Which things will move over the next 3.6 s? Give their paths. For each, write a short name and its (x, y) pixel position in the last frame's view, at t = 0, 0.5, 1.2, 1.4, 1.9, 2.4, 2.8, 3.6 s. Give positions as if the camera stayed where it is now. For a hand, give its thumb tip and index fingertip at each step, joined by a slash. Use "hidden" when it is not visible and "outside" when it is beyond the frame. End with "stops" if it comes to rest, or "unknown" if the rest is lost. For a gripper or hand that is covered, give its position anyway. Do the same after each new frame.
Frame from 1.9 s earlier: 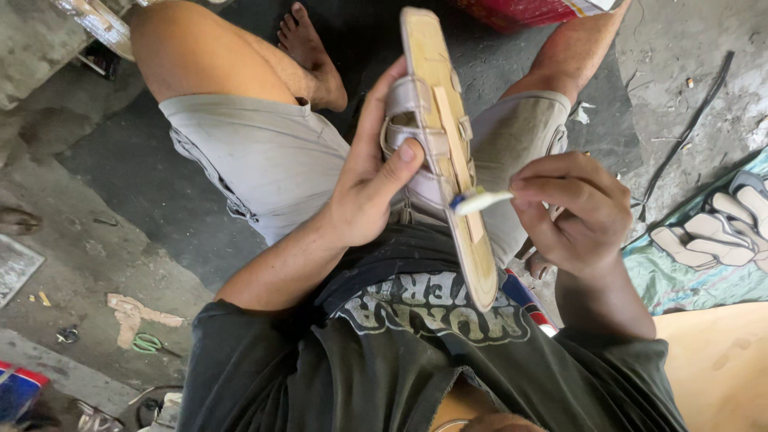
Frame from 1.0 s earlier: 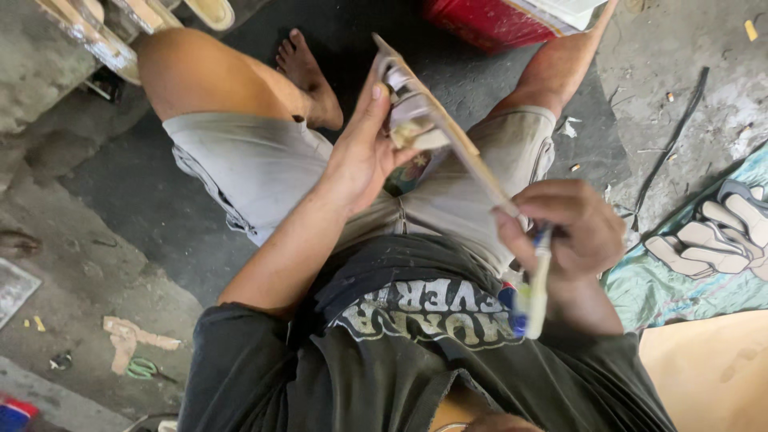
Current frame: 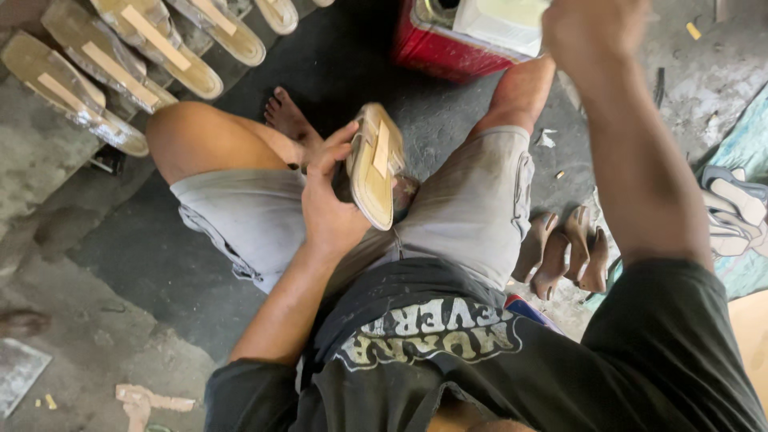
white and blue toothbrush: (496, 123) (461, 193) (457, 211) (460, 224) (467, 218) (466, 187) (489, 118) (475, 160)
tan-soled sandal with several silver straps: (376, 162) (410, 157) (408, 151) (405, 149) (422, 157) (438, 180) (441, 184) (429, 189)
left hand: (394, 182)/(348, 148) (418, 183)/(397, 183) (415, 175)/(398, 171) (411, 168)/(394, 160) (423, 181)/(406, 145) (438, 219)/(431, 155) (423, 216)/(431, 146) (415, 211)/(420, 141)
right hand: (568, 10)/(566, 3) (477, 198)/(471, 186) (470, 213)/(473, 205) (471, 223)/(473, 217) (477, 219)/(479, 211) (475, 193)/(481, 184) (499, 132)/(506, 123) (488, 154)/(496, 151)

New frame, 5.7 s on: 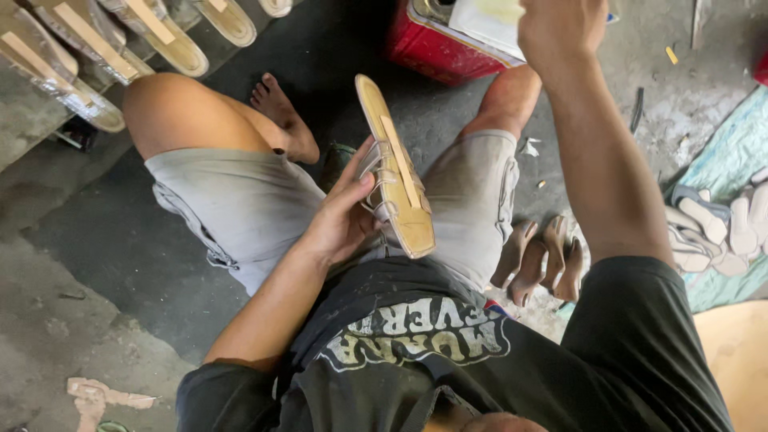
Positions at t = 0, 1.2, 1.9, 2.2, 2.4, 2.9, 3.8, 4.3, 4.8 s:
white and blue toothbrush: hidden (446, 198) (449, 216) (449, 214) (455, 225) (481, 115) (285, 146) (415, 98) (416, 102)
tan-soled sandal with several silver straps: (395, 168) (408, 153) (418, 158) (422, 159) (418, 156) (370, 165) (302, 161) hidden hidden
left hand: (366, 176)/(375, 138) (397, 207)/(378, 138) (393, 198)/(378, 131) (395, 196)/(378, 129) (388, 193)/(374, 127) (419, 225)/(374, 126) (226, 250)/(132, 222) unknown

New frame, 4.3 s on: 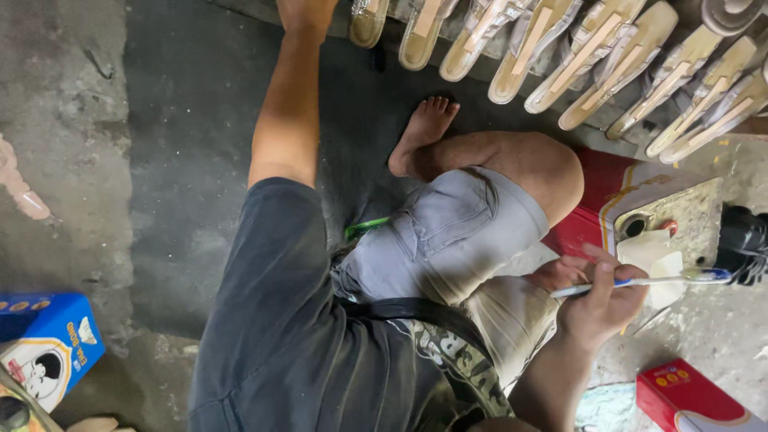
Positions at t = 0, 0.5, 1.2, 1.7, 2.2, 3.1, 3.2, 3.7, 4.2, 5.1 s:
white and blue toothbrush: (646, 282) (638, 282) (615, 296) (599, 289) (609, 307) (615, 307) (616, 313) (641, 382) (630, 362) (618, 379)
tan-soled sandal with wide pale band: hidden hidden hidden hidden hidden (180, 73) (360, 59) (698, 334) (656, 286) (649, 343)
right hand: (607, 263)/(623, 268) (600, 260)/(616, 266) (586, 274)/(595, 282) (570, 271)/(581, 279) (581, 285)/(592, 293) (582, 294)/(594, 300) (584, 301)/(596, 305) (616, 370)/(629, 373) (613, 350)/(616, 352) (603, 375)/(610, 374)

